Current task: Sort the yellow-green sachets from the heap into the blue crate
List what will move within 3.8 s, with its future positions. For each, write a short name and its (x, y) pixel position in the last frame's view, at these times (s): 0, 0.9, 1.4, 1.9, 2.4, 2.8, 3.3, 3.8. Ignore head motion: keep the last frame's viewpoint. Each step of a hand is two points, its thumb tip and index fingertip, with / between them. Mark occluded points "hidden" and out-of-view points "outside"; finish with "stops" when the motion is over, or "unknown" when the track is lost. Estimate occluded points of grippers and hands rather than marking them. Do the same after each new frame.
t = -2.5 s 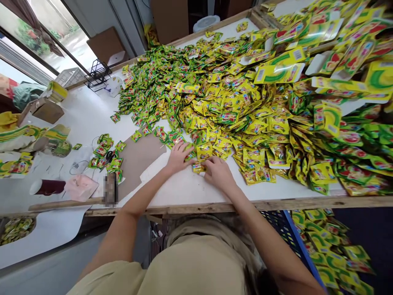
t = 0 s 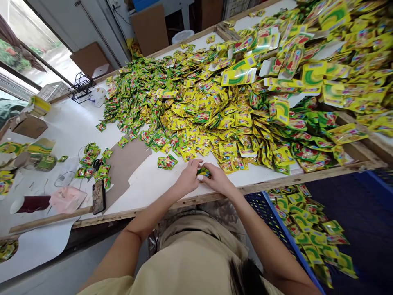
small stack of yellow and green sachets: (203, 171) hidden hidden hidden hidden hidden (203, 166) (213, 156)
left hand: (199, 179)/(205, 164) (218, 56)/(211, 50) (232, 45)/(222, 48) (227, 68)/(227, 68) (192, 115)/(190, 106) (173, 137)/(165, 128) (206, 171)/(201, 169) (185, 153)/(175, 144)
right hand: (200, 176)/(200, 171) (389, 64)/(386, 80) (323, 31)/(319, 38) (250, 44)/(244, 50) (198, 85)/(198, 93) (222, 88)/(230, 101) (208, 158)/(209, 165) (204, 161)/(211, 159)

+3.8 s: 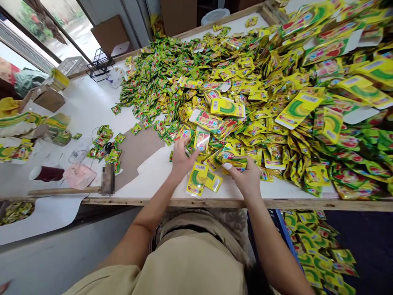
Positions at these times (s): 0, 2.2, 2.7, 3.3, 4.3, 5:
small stack of yellow and green sachets: (234, 160) hidden hidden (223, 172) (217, 172) hidden
yellow-green printed pouch with white flap: (197, 179) (199, 204) (208, 204) (206, 189) (217, 192) (212, 187)
left hand: (202, 151)/(193, 139) (207, 193)/(205, 180) (216, 216)/(218, 201) (226, 203)/(225, 182) (228, 199)/(221, 189) (223, 198)/(219, 186)

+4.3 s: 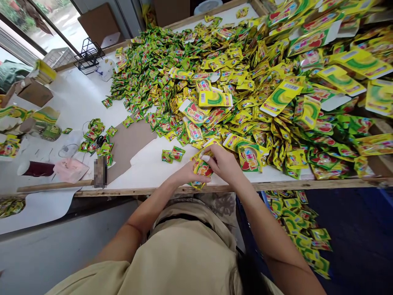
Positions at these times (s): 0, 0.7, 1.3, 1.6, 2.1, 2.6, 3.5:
yellow-green printed pouch with white flap: (200, 171) (200, 169) (199, 169) (199, 169) (194, 174) stops
left hand: (215, 182)/(210, 174) (211, 182)/(209, 173) (205, 175)/(202, 170) (201, 179)/(200, 169) (195, 169)/(199, 165) (191, 167)/(197, 162) (195, 165)/(194, 163)
right hand: (206, 156)/(204, 154) (210, 166)/(199, 165) (216, 164)/(209, 157) (209, 161)/(207, 158) (197, 165)/(200, 162) (191, 166)/(196, 161) (197, 166)/(198, 163)

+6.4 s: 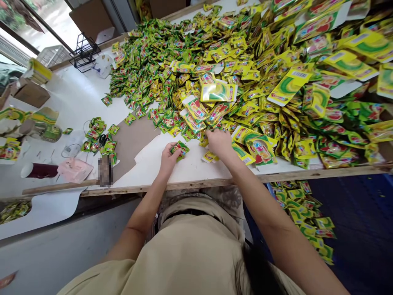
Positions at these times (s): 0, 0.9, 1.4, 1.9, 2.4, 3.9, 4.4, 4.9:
yellow-green printed pouch with white flap: (212, 155) (212, 155) (212, 155) (214, 141) (204, 157) (206, 163) stops
small bunch of green and yellow sachets: (180, 150) (191, 152) (217, 163) (260, 159) (234, 151) (217, 152) (211, 154) (214, 155)
left hand: (183, 149)/(178, 144) (198, 159)/(193, 146) (215, 173)/(209, 149) (221, 138)/(210, 124) (204, 166)/(193, 152) (216, 172)/(212, 159) (216, 170)/(213, 161) (220, 170)/(214, 161)
right hand: (208, 140)/(208, 135) (196, 155)/(199, 152) (224, 163)/(217, 154) (260, 157)/(262, 155) (237, 149)/(240, 148) (218, 150)/(220, 154) (214, 153)/(214, 154) (218, 151)/(215, 154)

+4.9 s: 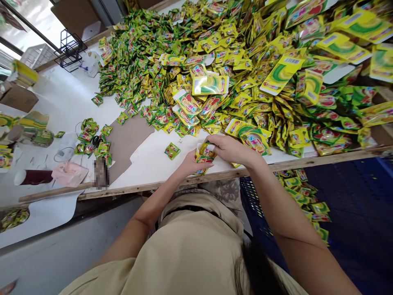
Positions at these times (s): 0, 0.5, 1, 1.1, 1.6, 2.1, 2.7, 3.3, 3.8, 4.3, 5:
yellow-green printed pouch with white flap: (202, 160) (199, 164) (198, 164) (197, 165) (200, 163) (201, 164) (199, 164) (200, 163) (196, 165) stops
small bunch of green and yellow sachets: (208, 150) (199, 157) hidden hidden hidden hidden hidden hidden hidden hidden hidden
left hand: (214, 165)/(209, 156) (211, 165)/(206, 160) (209, 165)/(204, 159) (208, 167)/(203, 161) (207, 168)/(203, 160) (208, 169)/(206, 161) (204, 166)/(205, 162) (205, 167)/(202, 158) (194, 155)/(199, 152) (192, 162)/(192, 158) (194, 155)/(192, 157)
right hand: (211, 146)/(209, 149) (211, 152)/(201, 155) (208, 157)/(196, 159) (208, 156)/(197, 158) (211, 153)/(202, 156) (212, 158)/(204, 160) (205, 163)/(200, 160) (212, 153)/(211, 149) (199, 159)/(199, 153) (202, 157)/(199, 157) (199, 155)/(201, 156)

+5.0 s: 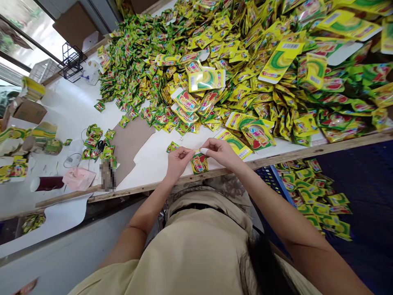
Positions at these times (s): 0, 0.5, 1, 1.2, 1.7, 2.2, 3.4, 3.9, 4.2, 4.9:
small bunch of yellow sachets: hidden hidden hidden hidden hidden (197, 149) (188, 150) (189, 146) (190, 145) (200, 158)
small green sachet: (173, 147) (173, 147) (173, 147) (173, 147) (173, 147) (173, 147) hidden (186, 139) (185, 141) hidden
left hand: (196, 152)/(194, 154) (194, 161)/(194, 159) (195, 162)/(195, 161) (194, 162)/(189, 149) (197, 139)/(197, 132) (198, 156)/(200, 148) (185, 142)/(190, 144) (180, 140)/(186, 133) (183, 144)/(187, 134) (198, 149)/(196, 154)
right hand: (200, 152)/(203, 152) (204, 159)/(200, 156) (204, 160)/(198, 158) (216, 157)/(212, 153) (223, 148)/(215, 145) (210, 129)/(206, 130) (199, 159)/(192, 163) (196, 148)/(202, 149) (196, 147)/(203, 150) (201, 155)/(206, 152)

